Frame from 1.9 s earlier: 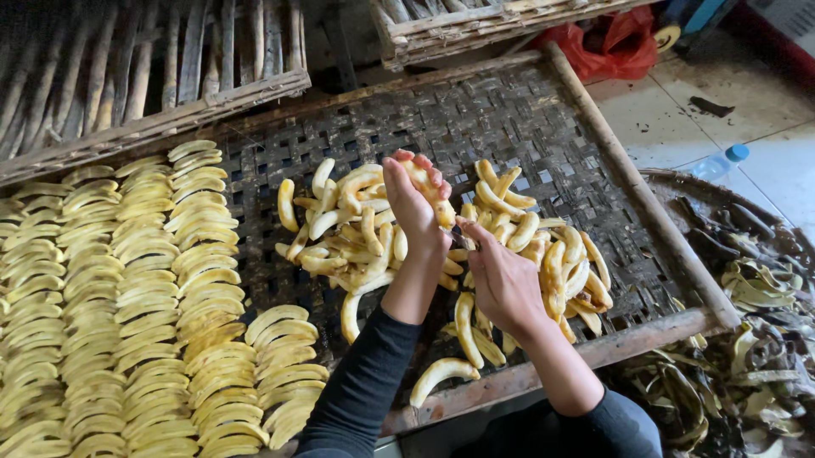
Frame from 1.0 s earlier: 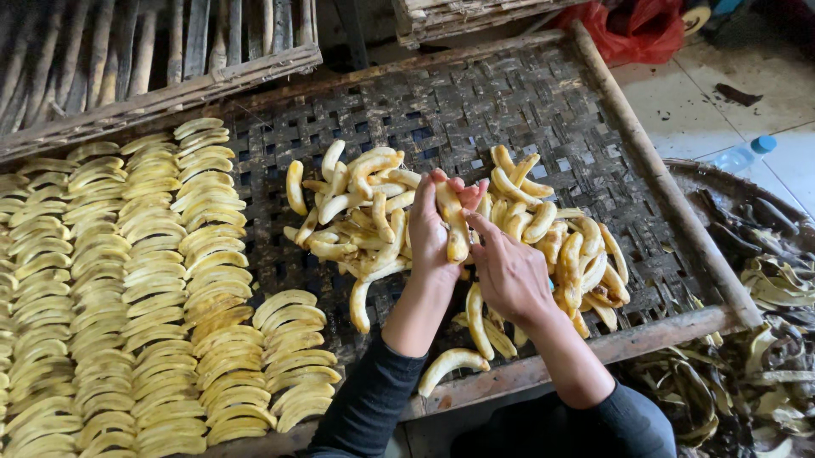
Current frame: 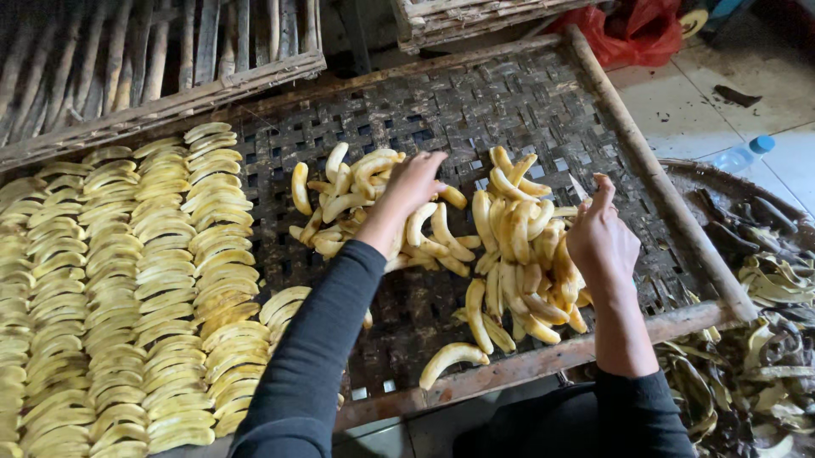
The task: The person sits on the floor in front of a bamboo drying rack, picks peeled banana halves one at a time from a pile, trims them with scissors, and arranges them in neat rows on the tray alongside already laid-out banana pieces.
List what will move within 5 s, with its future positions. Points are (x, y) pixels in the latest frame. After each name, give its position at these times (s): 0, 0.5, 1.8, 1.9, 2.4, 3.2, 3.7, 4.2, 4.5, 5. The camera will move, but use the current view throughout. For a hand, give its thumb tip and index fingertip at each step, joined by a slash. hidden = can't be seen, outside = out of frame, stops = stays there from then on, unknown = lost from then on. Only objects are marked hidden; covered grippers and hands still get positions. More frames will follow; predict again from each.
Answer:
small knife with teal handle: (582, 193) (516, 187) (461, 249) (464, 250) (473, 241) (597, 268) (561, 186) (545, 190) (535, 196) (434, 258)
peeled banana: (418, 181) (438, 134) (438, 204) (443, 208) (453, 226) (500, 215) (525, 228) (525, 228) hidden hidden
peeled yellow banana: (299, 187) (299, 187) (299, 187) (299, 187) (299, 187) (299, 187) (304, 177) (291, 184) (292, 186) (393, 206)
left hand: (445, 186)/(443, 158) (438, 148)/(437, 123) (402, 176)/(420, 178) (411, 176)/(428, 180) (433, 190)/(445, 196) (477, 190)/(487, 181) (319, 176)/(300, 150) (295, 186)/(280, 155) (299, 189)/(289, 166) (360, 168)/(384, 156)
right hand: (581, 207)/(603, 179) (519, 205)/(526, 177) (472, 255)/(463, 220) (475, 254)/(467, 220) (476, 252)/(470, 219) (531, 211)/(542, 181) (561, 199)/(583, 170) (545, 201)/(565, 170) (535, 209)/(553, 175) (446, 271)/(440, 236)

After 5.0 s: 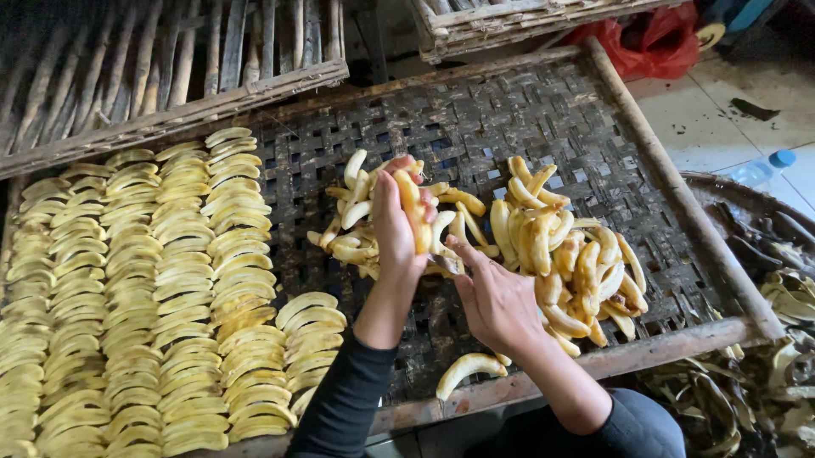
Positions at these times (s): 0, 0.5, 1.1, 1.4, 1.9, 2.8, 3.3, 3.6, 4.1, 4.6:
small knife with teal handle: (452, 263) (466, 263) (569, 289) (603, 279) (600, 201) (544, 202) (469, 255) (476, 258) (574, 293) (591, 255)
peeled yellow banana: (413, 210) (441, 221) (478, 248) (515, 236) (534, 241) hidden hidden hidden hidden hidden
peeled banana: hidden hidden (360, 190) (360, 190) (353, 184) (379, 156) (438, 206) (454, 222) (482, 252) (579, 228)
left hand: (380, 172)/(403, 160) (409, 186)/(427, 177) (459, 207)/(476, 208) (499, 197)/(526, 189) (359, 170)/(341, 161) (347, 137)/(361, 122) (401, 174)/(420, 171) (422, 181)/(438, 183) (465, 207)/(476, 212) (554, 191)/(572, 185)
right hand: (463, 277)/(459, 241) (473, 272)/(469, 238) (497, 250)/(492, 219) (534, 225)/(538, 193) (600, 214)/(629, 183) (543, 213)/(563, 179) (482, 269)/(473, 232) (484, 268)/(479, 231) (502, 257)/(496, 222) (581, 230)/(594, 193)

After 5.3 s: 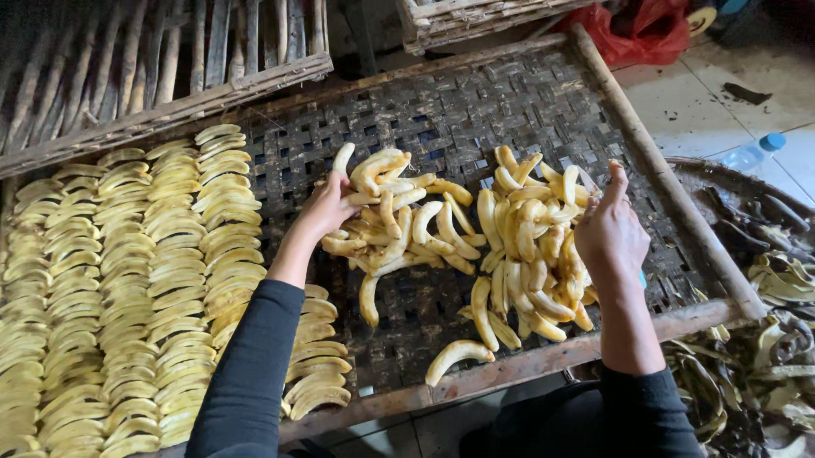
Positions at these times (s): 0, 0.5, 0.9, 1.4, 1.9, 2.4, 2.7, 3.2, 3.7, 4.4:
small knife with teal handle: (595, 193) (484, 212) (467, 245) (505, 221) (498, 232) (391, 382) (366, 414) (395, 408) (474, 410) (383, 350)
peeled banana: (353, 200) (362, 162) (451, 247) (468, 283) (424, 276) (336, 376) (315, 392) (331, 408) (356, 413) (285, 347)
left hand: (358, 208)/(343, 186) (369, 163)/(373, 154) (373, 184)/(390, 169) (485, 298)/(458, 274) (435, 275)/(427, 259) (306, 345)/(322, 327) (279, 367)/(299, 339) (301, 369)/(324, 353) (336, 360)/(351, 360) (293, 310)/(310, 302)
right hand: (591, 200)/(621, 164) (496, 233)/(502, 194) (482, 260)/(479, 232) (512, 234)/(513, 205) (500, 248)/(499, 219) (398, 398)/(386, 370) (383, 428)/(368, 391) (404, 419)/(387, 381) (395, 400)/(380, 367) (315, 341)/(278, 300)

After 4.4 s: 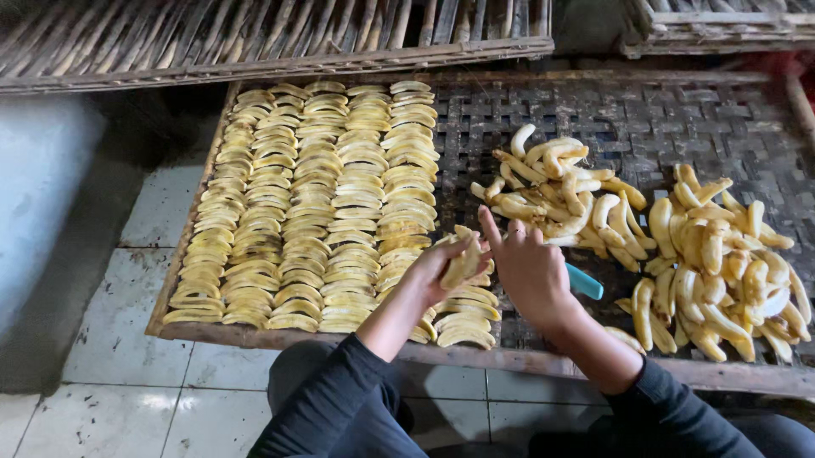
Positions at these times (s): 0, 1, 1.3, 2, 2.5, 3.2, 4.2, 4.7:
small knife with teal handle: (576, 277) (476, 208) (467, 213) (480, 208) (570, 234) hidden (556, 192) (678, 167)
peeled banana: (461, 260) (396, 227) (400, 211) (456, 220) stops
short peeled banana piece: hidden hidden hidden hidden hidden (508, 185) (618, 146) (618, 146)
short peeled banana piece: hidden hidden hidden hidden hidden hidden (473, 194) (595, 140)
left hand: (463, 236)/(476, 234) (394, 209)/(399, 206) (409, 211)/(412, 202) (430, 224)/(429, 209) (441, 224)/(442, 216) stops
right hand: (508, 255)/(490, 211) (466, 214)/(470, 210) (464, 218)/(468, 208) (484, 212)/(488, 197) (502, 219)/(512, 200) (506, 210)/(512, 185) (493, 192)/(477, 177) (602, 139)/(601, 123)

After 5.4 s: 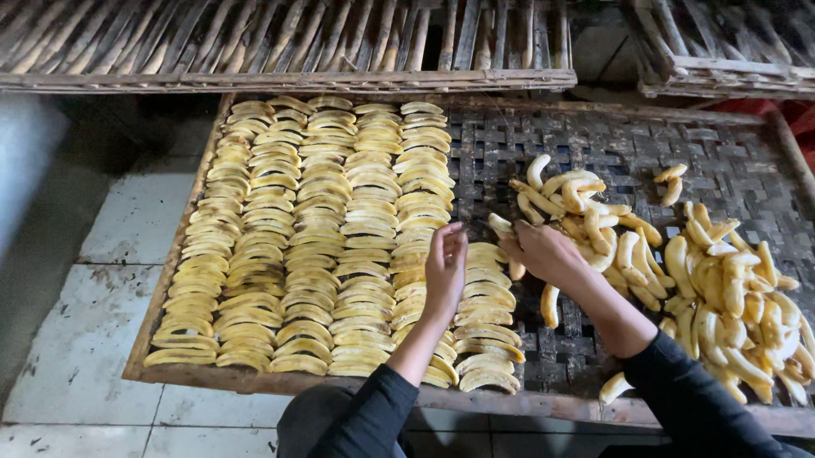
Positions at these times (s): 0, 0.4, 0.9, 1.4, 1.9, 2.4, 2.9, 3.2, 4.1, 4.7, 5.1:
small knife with teal handle: (567, 256) (455, 290) (533, 334) (539, 310) (570, 259) (517, 239) (466, 219) (509, 224) (500, 244) hidden hidden
peeled banana: (504, 232) (427, 259) (436, 265) (455, 275) (455, 270) (434, 261) (451, 255) (448, 248) (460, 237) (476, 224) (476, 224)
peeled banana: (516, 262) (516, 262) (516, 262) (516, 262) (501, 227) (541, 189) (673, 223) stops
peeled banana: hidden (534, 196) (534, 196) (534, 196) (534, 196) (534, 196) (534, 196) (534, 196) (534, 196) (521, 184) (522, 185)
left hand: (460, 236)/(460, 226) (392, 235)/(412, 224) (409, 234)/(422, 233) (440, 244)/(453, 242) (451, 241)/(457, 235) (416, 239)/(430, 233) (436, 226)/(443, 209) (407, 225)/(414, 214) (436, 230)/(424, 221) (428, 238)/(420, 226) (431, 236)/(423, 229)
right hand: (504, 246)/(517, 241) (458, 298)/(460, 265) (462, 298)/(457, 269) (467, 276)/(463, 252) (500, 234)/(513, 220) (539, 204)/(551, 187) (446, 247)/(460, 243) (474, 219)/(488, 225) (468, 237)/(466, 234) (513, 188)/(511, 183) (533, 189)/(539, 185)

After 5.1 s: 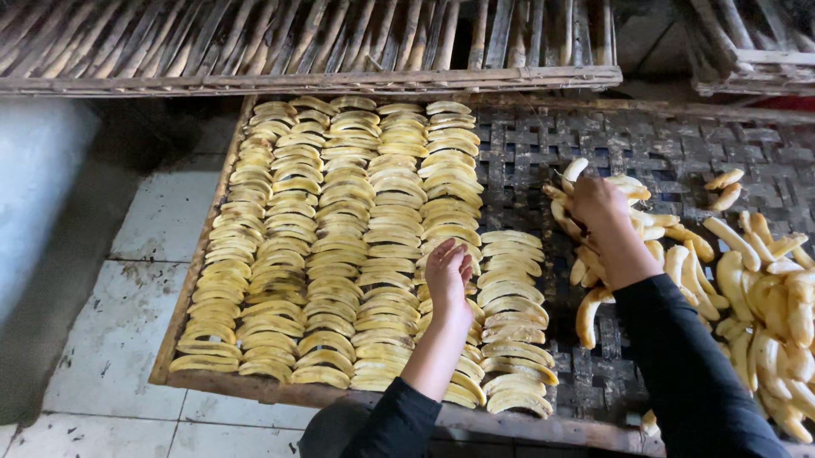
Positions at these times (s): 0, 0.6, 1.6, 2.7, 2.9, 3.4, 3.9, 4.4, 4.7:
small knife with teal handle: hidden (586, 232) (468, 317) (487, 305) (487, 297) (489, 276) (592, 304) (572, 256) (558, 244)
peeled banana: (560, 197) (531, 196) (442, 266) (463, 278) (463, 280) (472, 286) (484, 281) (489, 273) (470, 257)
left hand: (461, 250)/(452, 242) (470, 240)/(468, 227) (416, 228)/(434, 226) (437, 231)/(454, 237) (439, 232)/(457, 238) (456, 237)/(471, 242) (474, 244)/(498, 239) (491, 252)/(518, 248) (437, 234)/(468, 241)
right hand: (571, 200)/(578, 195) (541, 208)/(545, 210) (478, 334)/(469, 294) (488, 314)/(483, 280) (487, 308)/(481, 274) (487, 285)/(484, 256) (506, 257)/(514, 232) (537, 254)/(525, 221) (520, 226)/(519, 230)

